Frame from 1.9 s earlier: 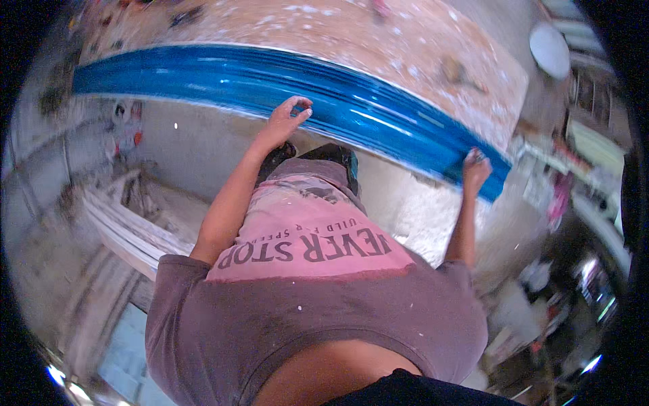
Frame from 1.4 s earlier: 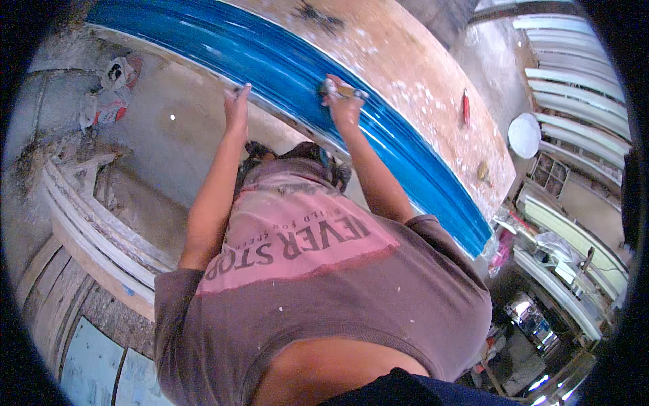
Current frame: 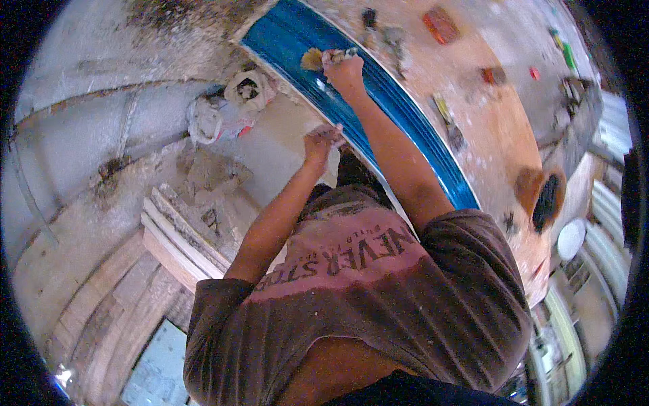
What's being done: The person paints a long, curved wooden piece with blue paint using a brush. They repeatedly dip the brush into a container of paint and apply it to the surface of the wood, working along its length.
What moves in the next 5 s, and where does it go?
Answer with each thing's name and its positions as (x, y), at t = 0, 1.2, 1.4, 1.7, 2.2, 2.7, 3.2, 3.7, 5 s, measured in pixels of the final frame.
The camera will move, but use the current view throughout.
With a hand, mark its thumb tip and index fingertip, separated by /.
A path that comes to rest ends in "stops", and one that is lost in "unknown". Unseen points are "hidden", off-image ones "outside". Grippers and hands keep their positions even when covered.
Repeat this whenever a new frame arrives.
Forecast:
paintbrush with tan bristles and a white-stained handle: (327, 58) (492, 304) (482, 295) (492, 324) (494, 313) (494, 335) (500, 321) (494, 328) (490, 323)
left hand: (337, 128)/(338, 129) (471, 288)/(474, 284) (482, 298)/(485, 294) (487, 306)/(489, 302) (492, 325)/(502, 318) (487, 332)/(489, 328) (486, 326)/(486, 322) (481, 323)/(479, 319) (463, 286)/(463, 277)
right hand: (323, 55)/(327, 62) (493, 302)/(491, 301) (483, 295)/(485, 292) (494, 321)/(495, 321) (493, 311)/(493, 312) (496, 334)/(496, 333) (500, 322)/(501, 319) (496, 329)/(494, 326) (490, 318)/(491, 316)

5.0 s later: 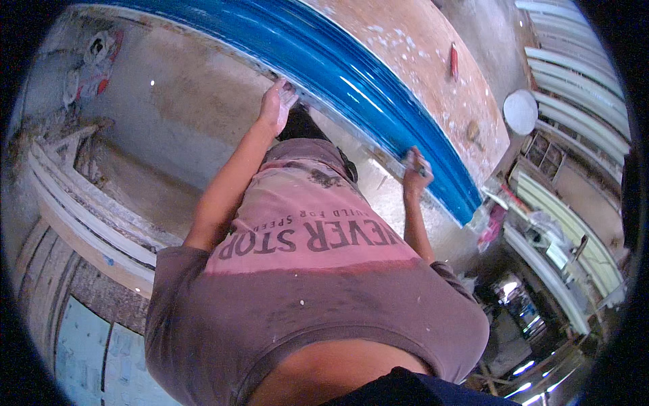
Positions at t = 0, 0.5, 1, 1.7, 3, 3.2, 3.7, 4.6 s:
paintbrush with tan bristles and a white-stained handle: (419, 164) (220, 21) outside hidden (141, 1) outside outside (297, 44)
left hand: (280, 79)/(287, 78) (168, 41)/(188, 39) (111, 18)/(122, 10) (88, 15)/(93, 13) unknown
right hand: (410, 153)/(411, 151) (202, 21)/(202, 16) outside unknown

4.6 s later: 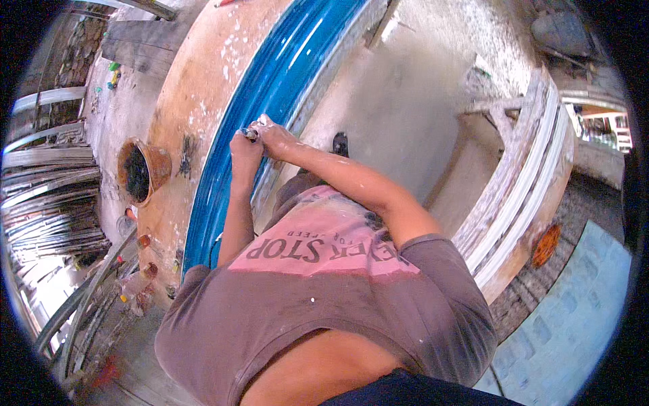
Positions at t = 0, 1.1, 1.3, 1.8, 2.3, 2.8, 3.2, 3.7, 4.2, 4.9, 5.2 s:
paintbrush with tan bristles and a white-stained handle: (251, 133) outside outside (311, 29) (227, 179) (194, 288) (175, 317) (198, 266) (294, 29) (238, 254) (235, 314)
left hand: (259, 133)/(254, 138) outside outside (314, 26)/(304, 29) (228, 197)/(219, 199) (208, 302)/(207, 302) (218, 299)/(218, 298) (228, 292)/(228, 288) (237, 234)/(238, 227) (224, 252)/(225, 249) (292, 287)/(293, 285)
right hand: (260, 140)/(254, 131) outside outside (311, 32)/(305, 28) (225, 184)/(225, 187) (193, 294)/(193, 292) (180, 324)/(180, 322) (198, 268)/(198, 265) (285, 38)/(289, 33) (174, 223)/(169, 217) (241, 319)/(237, 318)

